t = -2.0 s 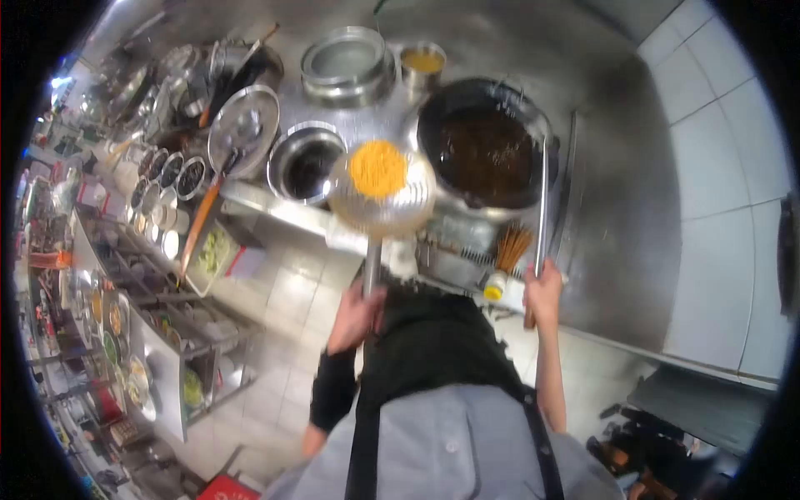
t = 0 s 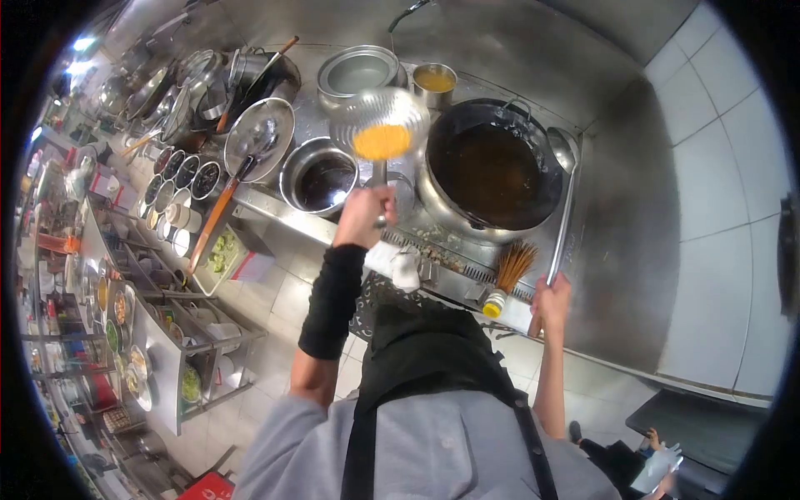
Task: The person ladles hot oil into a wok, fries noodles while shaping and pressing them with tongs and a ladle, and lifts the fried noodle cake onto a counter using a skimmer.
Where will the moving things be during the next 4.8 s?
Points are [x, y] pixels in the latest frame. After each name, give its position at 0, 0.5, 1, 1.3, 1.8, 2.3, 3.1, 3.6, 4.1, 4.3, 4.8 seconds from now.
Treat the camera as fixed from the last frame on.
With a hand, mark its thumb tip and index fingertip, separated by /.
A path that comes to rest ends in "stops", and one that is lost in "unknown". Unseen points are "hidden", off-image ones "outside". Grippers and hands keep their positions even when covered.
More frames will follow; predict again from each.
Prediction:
perforated metal skimmer: [380, 140] [370, 135] [372, 146] [380, 189] [383, 162] [402, 172] [473, 152] [479, 115] [474, 116] [457, 117] [406, 126]
yellow noodle cake: [381, 141] [374, 136] [371, 136] [374, 128] [377, 128] [402, 142] [487, 160] [491, 167] stops
long steel ladle with wooden grip: [564, 222] [555, 221] [555, 219] [559, 232] [560, 226] [564, 228] [554, 246] [560, 240] [563, 199] [572, 210] [576, 250]
left hand: [389, 196]/[387, 204] [386, 198]/[383, 203] [385, 200]/[380, 210] [387, 236]/[384, 245] [392, 222]/[388, 231] [405, 224]/[403, 233] [456, 198]/[453, 199] [444, 174]/[441, 148] [444, 189]/[438, 171] [439, 185]/[431, 162] [403, 211]/[400, 202]
right hand: [540, 283]/[544, 281] [536, 282]/[538, 281] [534, 281]/[537, 280] [537, 292]/[540, 291] [537, 286]/[540, 285] [540, 289]/[543, 288] [539, 293]/[539, 293] [549, 297]/[557, 285] [552, 276]/[562, 258] [557, 280]/[566, 262] [553, 312]/[562, 301]

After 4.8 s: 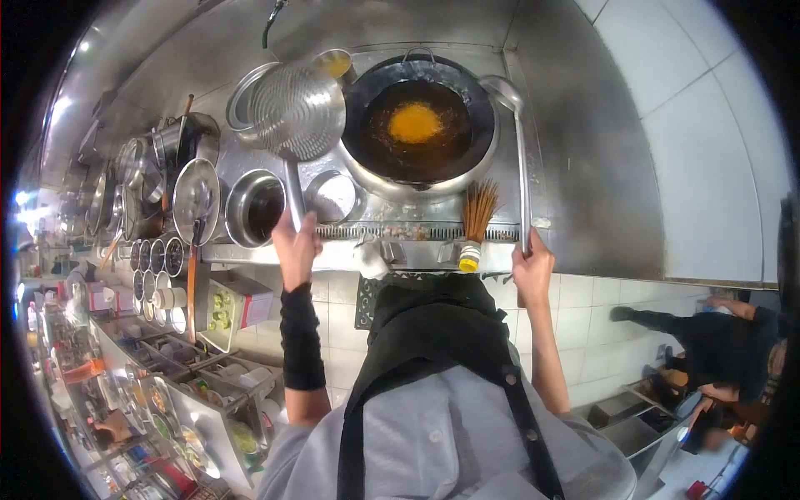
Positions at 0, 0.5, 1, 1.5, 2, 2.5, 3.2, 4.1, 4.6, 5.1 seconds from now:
perforated metal skimmer: [295, 132] [327, 199] [333, 206] stops
long steel ladle with wooden grip: [522, 172] [515, 236] [492, 250] stops
long metal tongs: hidden hidden hidden [506, 312] [508, 289] [521, 317] [268, 220] [235, 216] [423, 162] [414, 125]
left hand: [313, 216]/[309, 208] [328, 264]/[337, 254] [309, 270]/[322, 270] [348, 354]/[349, 350] [355, 353]/[354, 346] [495, 314]/[517, 323] [311, 302]/[322, 284] [296, 329]/[301, 330] [345, 336]/[346, 334] [442, 282]/[448, 281]
right hand: [520, 249]/[526, 234] [507, 293]/[510, 280] [494, 293]/[493, 290] [497, 303]/[503, 301] [514, 280]/[516, 281] [521, 358]/[525, 349] [309, 253]/[319, 235] [258, 236]/[265, 220] [460, 184]/[462, 176] [445, 140]/[448, 137]

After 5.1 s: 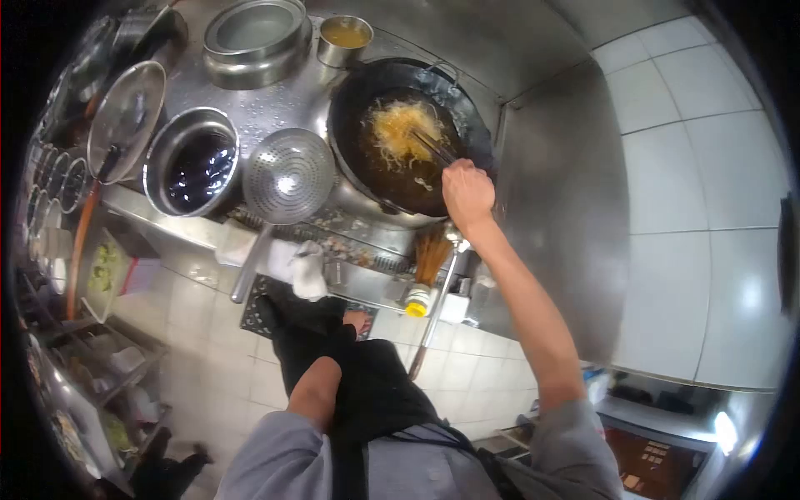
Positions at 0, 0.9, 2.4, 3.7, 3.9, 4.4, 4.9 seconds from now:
yellow noodle cake: [405, 130] [402, 137] [413, 133] [404, 139] stops
long metal tongs: [438, 149] [478, 183] [465, 178] [463, 147] [463, 171] [521, 194] [459, 189]
left hand: [361, 310]/[366, 310] [249, 396]/[254, 394] [263, 373]/[266, 367] [272, 370]/[273, 371] [267, 366]/[265, 366] [236, 341]/[242, 335] [243, 347]/[250, 339]
right hand: [463, 181]/[468, 180] [520, 218]/[521, 213] [492, 193]/[491, 198] [481, 175]/[480, 177] [487, 197]/[486, 193] [552, 243]/[553, 234] [486, 213]/[483, 212]

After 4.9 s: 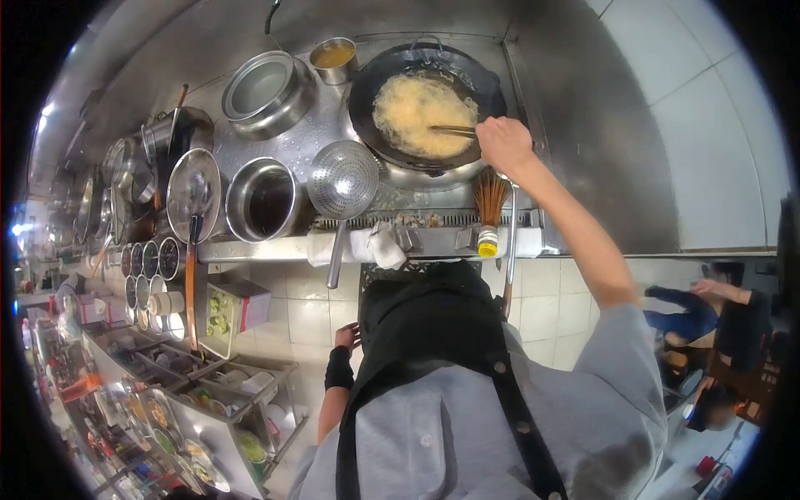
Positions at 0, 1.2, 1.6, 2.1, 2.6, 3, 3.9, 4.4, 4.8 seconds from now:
long metal tongs: [460, 130] [499, 101] [523, 144] [450, 119] [481, 113] [469, 103] [468, 82] [481, 89] [463, 127]
left hand: [352, 329]/[357, 322] [373, 332]/[378, 323] [385, 339]/[390, 337] [370, 330]/[371, 321] [392, 352]/[394, 349] [374, 335]/[376, 326] [374, 330]/[377, 321] [388, 351]/[392, 345] [378, 336]/[381, 327]
right hand: [491, 139]/[490, 140] [542, 130]/[550, 126] [556, 174]/[564, 173] [484, 142]/[489, 139] [517, 128]/[518, 124] [501, 118]/[500, 116] [502, 93]/[504, 92] [518, 100]/[518, 96] [507, 140]/[513, 135]

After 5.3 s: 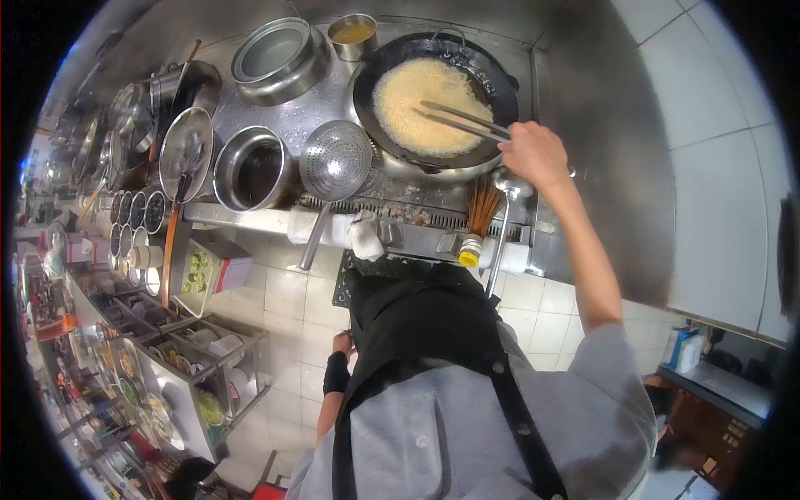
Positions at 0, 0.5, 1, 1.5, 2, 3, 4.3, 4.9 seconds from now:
long metal tongs: [468, 121] [485, 99] [446, 126] [447, 74] [487, 79] [438, 88] [506, 112] [455, 124]
right hand: [511, 147]/[518, 144] [524, 121]/[528, 117] [497, 140]/[494, 136] [486, 92]/[485, 86] [531, 99]/[532, 93] [477, 91]/[476, 93] [549, 121]/[548, 113] [491, 137]/[495, 132]

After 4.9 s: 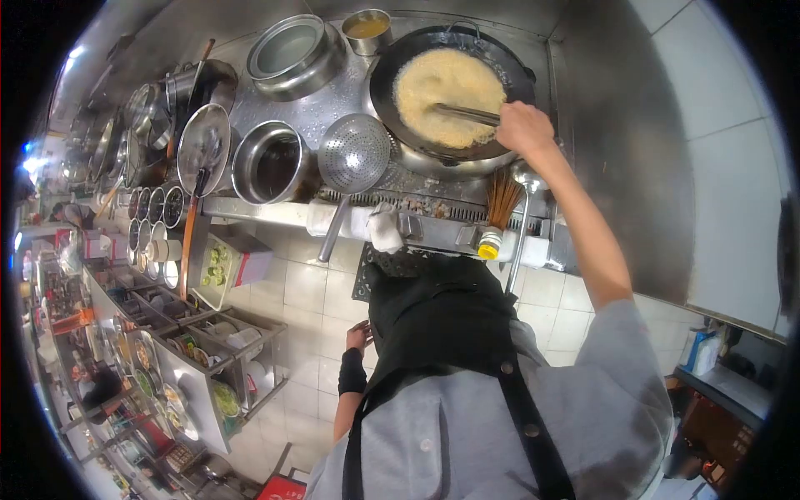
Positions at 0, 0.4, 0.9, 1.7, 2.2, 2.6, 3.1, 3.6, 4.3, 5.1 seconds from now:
long metal tongs: [471, 115] [498, 67] [494, 92] [511, 104] [469, 91] [499, 105] [539, 93] [541, 160] [575, 262] [533, 318]
left hand: [363, 329]/[369, 320] [371, 335]/[377, 329] [374, 341]/[379, 333] [368, 330]/[373, 320] [370, 327]/[375, 317] [377, 338]/[383, 333] [375, 328]/[378, 324] [364, 344]/[368, 338] [340, 340]/[346, 335] [349, 348]/[353, 342]
right hand: [508, 128]/[512, 122] [535, 85]/[535, 79] [536, 110]/[546, 104] [549, 130]/[560, 126] [499, 109]/[497, 106] [551, 116]/[554, 108] [579, 123]/[588, 115] [574, 209]/[582, 201] [564, 308]/[567, 315] [532, 310]/[526, 311]

